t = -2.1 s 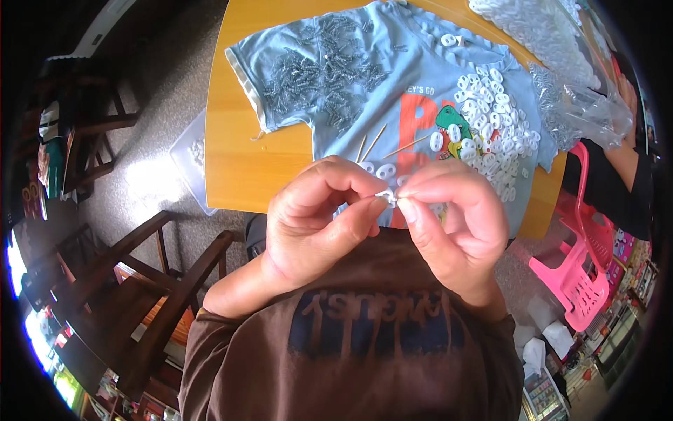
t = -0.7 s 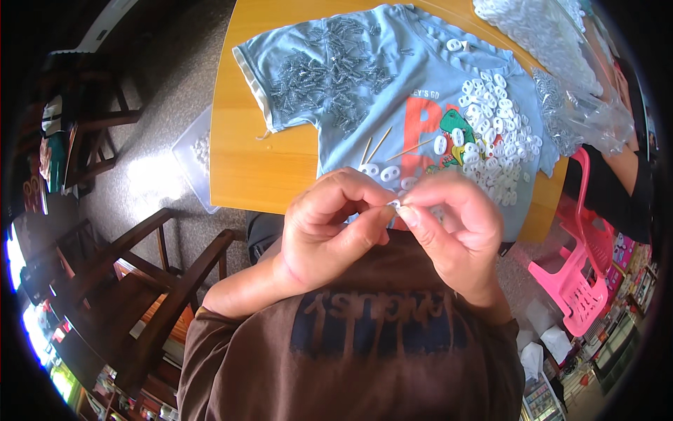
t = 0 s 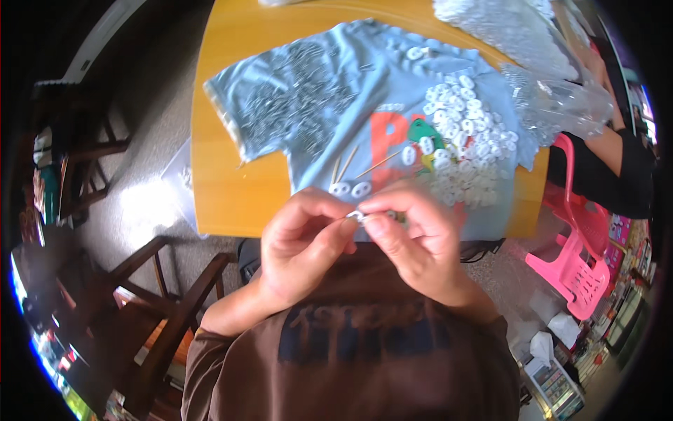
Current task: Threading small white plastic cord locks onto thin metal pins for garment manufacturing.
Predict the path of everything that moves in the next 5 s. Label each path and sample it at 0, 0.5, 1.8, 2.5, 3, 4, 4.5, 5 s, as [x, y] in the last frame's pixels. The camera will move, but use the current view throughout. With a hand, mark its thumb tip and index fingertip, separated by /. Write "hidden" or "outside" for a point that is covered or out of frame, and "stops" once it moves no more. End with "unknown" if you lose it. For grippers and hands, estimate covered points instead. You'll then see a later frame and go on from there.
small white plastic cord lock insert: [355, 216] [347, 209] [355, 207] [369, 208] [370, 205] [406, 195] [407, 197] [409, 201]
thin metal spring pin: [364, 218] hidden hidden [380, 209] [380, 207] [421, 197] [420, 199] hidden
white oval cord lock shell: hidden hidden [447, 120] [445, 116] [443, 116] [436, 182] [436, 188] [426, 197]
left hand: [346, 227]/[345, 217] [346, 220]/[343, 210] [348, 217]/[344, 207] [362, 216]/[358, 204] [363, 213]/[358, 202] [397, 201]/[394, 189] [399, 207]/[394, 193] [399, 213]/[398, 199]
right hand: [370, 220]/[370, 207] [366, 211]/[364, 210] [448, 130]/[451, 119] [445, 128]/[452, 110] [445, 122]/[450, 111] [453, 185]/[434, 161] [441, 197]/[435, 168] [429, 203]/[428, 173]

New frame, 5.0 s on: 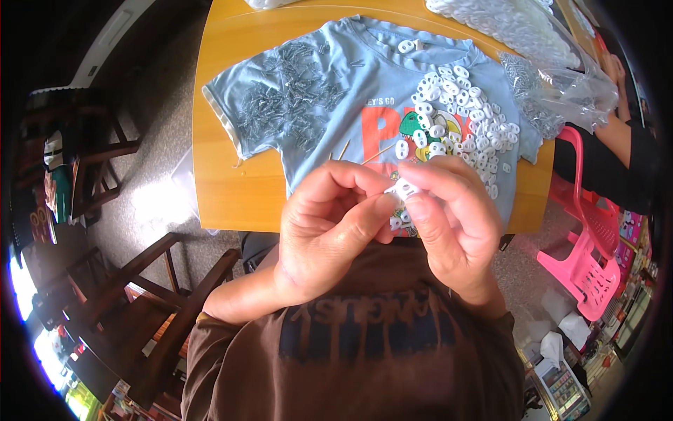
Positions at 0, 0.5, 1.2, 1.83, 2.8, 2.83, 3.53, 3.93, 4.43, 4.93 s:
small white plastic cord lock insert: [392, 194] [396, 201] [391, 217] [372, 247] hidden hidden hidden hidden hidden hidden
white oval cord lock shell: [407, 189] [404, 191] [397, 207] [375, 243] hidden hidden hidden hidden hidden hidden
left hand: [383, 206]/[380, 192] [377, 213]/[389, 168] [378, 240]/[380, 190] [365, 263]/[362, 238] [159, 215]/[158, 206] [157, 215]/[155, 206] [269, 176]/[267, 163] [398, 171]/[421, 146] [400, 137]/[401, 124] [400, 119]/[389, 110]
right hand: [413, 196]/[408, 165] [398, 216]/[399, 156] [393, 228]/[384, 169] [373, 251]/[362, 221] [395, 215]/[393, 185] [396, 214]/[394, 186] [362, 266]/[355, 258] [431, 233]/[431, 221] [441, 205]/[444, 194] [434, 205]/[440, 195]

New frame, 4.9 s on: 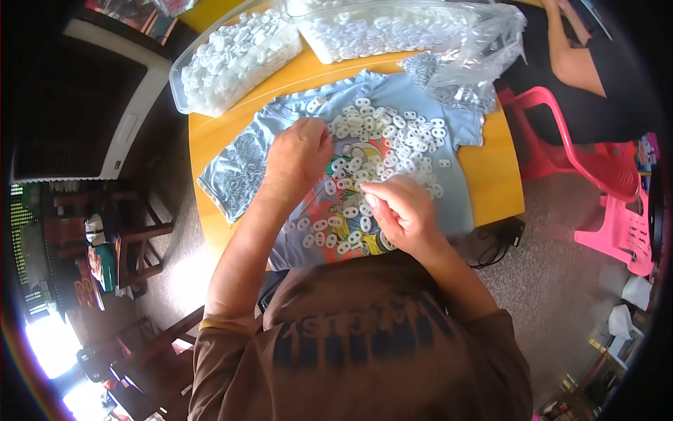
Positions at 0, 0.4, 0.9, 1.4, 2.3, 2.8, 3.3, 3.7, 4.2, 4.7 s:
small white plastic cord lock insert: hidden [324, 235] [310, 270] [293, 284] hidden hidden hidden hidden hidden hidden
left hand: [331, 144]/[320, 140] [324, 238]/[318, 231] [310, 276]/[309, 265] [294, 290]/[293, 278] [282, 263]/[287, 256] [261, 242]/[272, 239] [264, 243]/[269, 238] [265, 252]/[271, 248] [267, 264]/[272, 261] [286, 290]/[289, 284]
right hand: [375, 200]/[369, 188] [380, 193]/[373, 183] [388, 183]/[384, 174] [388, 175]/[386, 168] [413, 224]/[392, 221] [412, 204]/[397, 199] [417, 208]/[402, 199] [420, 212]/[407, 202] [429, 238]/[416, 233] [303, 152]/[303, 145]

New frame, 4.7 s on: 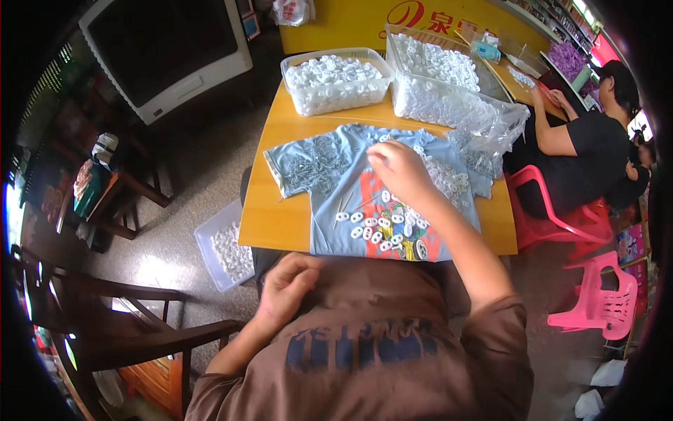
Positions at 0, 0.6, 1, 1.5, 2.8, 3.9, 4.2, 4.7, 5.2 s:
thin metal spring pin: hidden hidden hidden hidden [367, 248] [358, 248] [362, 254] [365, 255] [365, 262]
left hand: [313, 273]/[319, 268] [312, 271]/[319, 265] [297, 263]/[302, 257] [299, 259]/[304, 252] [362, 260]/[361, 248] [350, 252]/[347, 247] [354, 261]/[357, 252] [352, 268]/[352, 244] [352, 275]/[353, 254]
right hand: [374, 160]/[374, 156] [355, 147]/[357, 147] [338, 143]/[339, 138] [346, 139]/[348, 133] [375, 246]/[376, 231] [363, 253]/[358, 249] [370, 250]/[363, 251] [375, 255]/[368, 253] [375, 263]/[369, 261]

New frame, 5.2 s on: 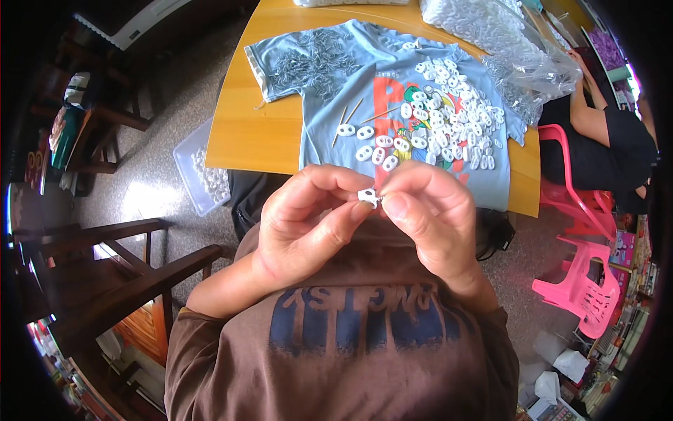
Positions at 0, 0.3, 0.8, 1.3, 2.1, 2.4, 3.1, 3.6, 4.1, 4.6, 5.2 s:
small white plastic cord lock insert: [367, 197] [368, 199] [371, 203] [372, 206] [370, 202] [373, 207] [346, 170] [343, 169] [358, 184] [358, 187] [363, 189]
thin metal spring pin: [380, 198] [379, 199] [377, 202] [380, 206] [379, 206] [381, 207] [357, 170] [355, 169] [370, 184] [372, 187] [376, 190]
white oval cord lock shell: hidden hidden hidden hidden hidden hidden hidden [412, 109] [400, 169] [399, 176] [399, 187]
left hand: [357, 215]/[362, 183] [359, 216]/[361, 188] [361, 213]/[366, 195] [361, 218]/[360, 203] [361, 229]/[359, 212] [362, 224]/[357, 203] [341, 183]/[335, 162] [338, 180]/[334, 159] [353, 192]/[356, 169] [356, 196]/[359, 176] [358, 195]/[362, 179]
right hand: [393, 203]/[386, 198] [389, 203]/[387, 200] [381, 205]/[388, 202] [386, 206]/[389, 196] [387, 210]/[387, 196] [385, 214]/[391, 201] [410, 133]/[410, 120] [413, 109]/[416, 102] [428, 163]/[399, 153] [405, 185]/[400, 161] [409, 183]/[383, 163]

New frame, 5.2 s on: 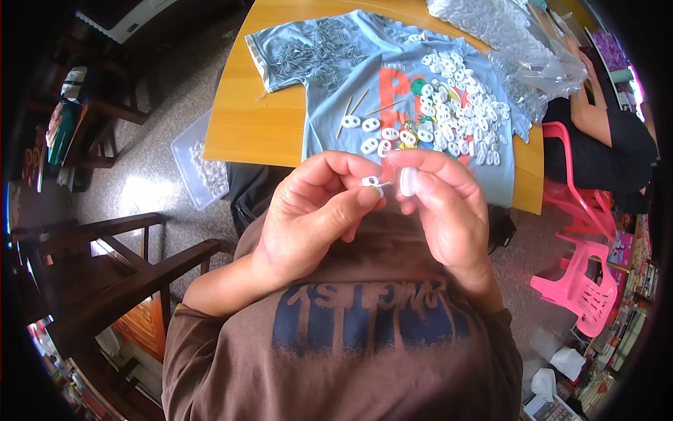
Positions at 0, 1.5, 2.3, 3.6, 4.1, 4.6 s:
small white plastic cord lock insert: [371, 183] [379, 196] [380, 201] [398, 213] [393, 202] [226, 144]
white oval cord lock shell: [408, 182] [396, 196] [388, 191] [400, 207] [394, 197] [226, 140]
left hand: [366, 189]/[370, 172] [372, 214]/[378, 182] [365, 212]/[368, 167] [380, 230]/[383, 198] [378, 221]/[377, 191] [215, 156]/[213, 139]
right hand: [419, 178]/[391, 156] [412, 190]/[398, 174] [385, 207]/[379, 159] [396, 218]/[384, 171] [394, 208]/[378, 169] [389, 179]/[397, 129]

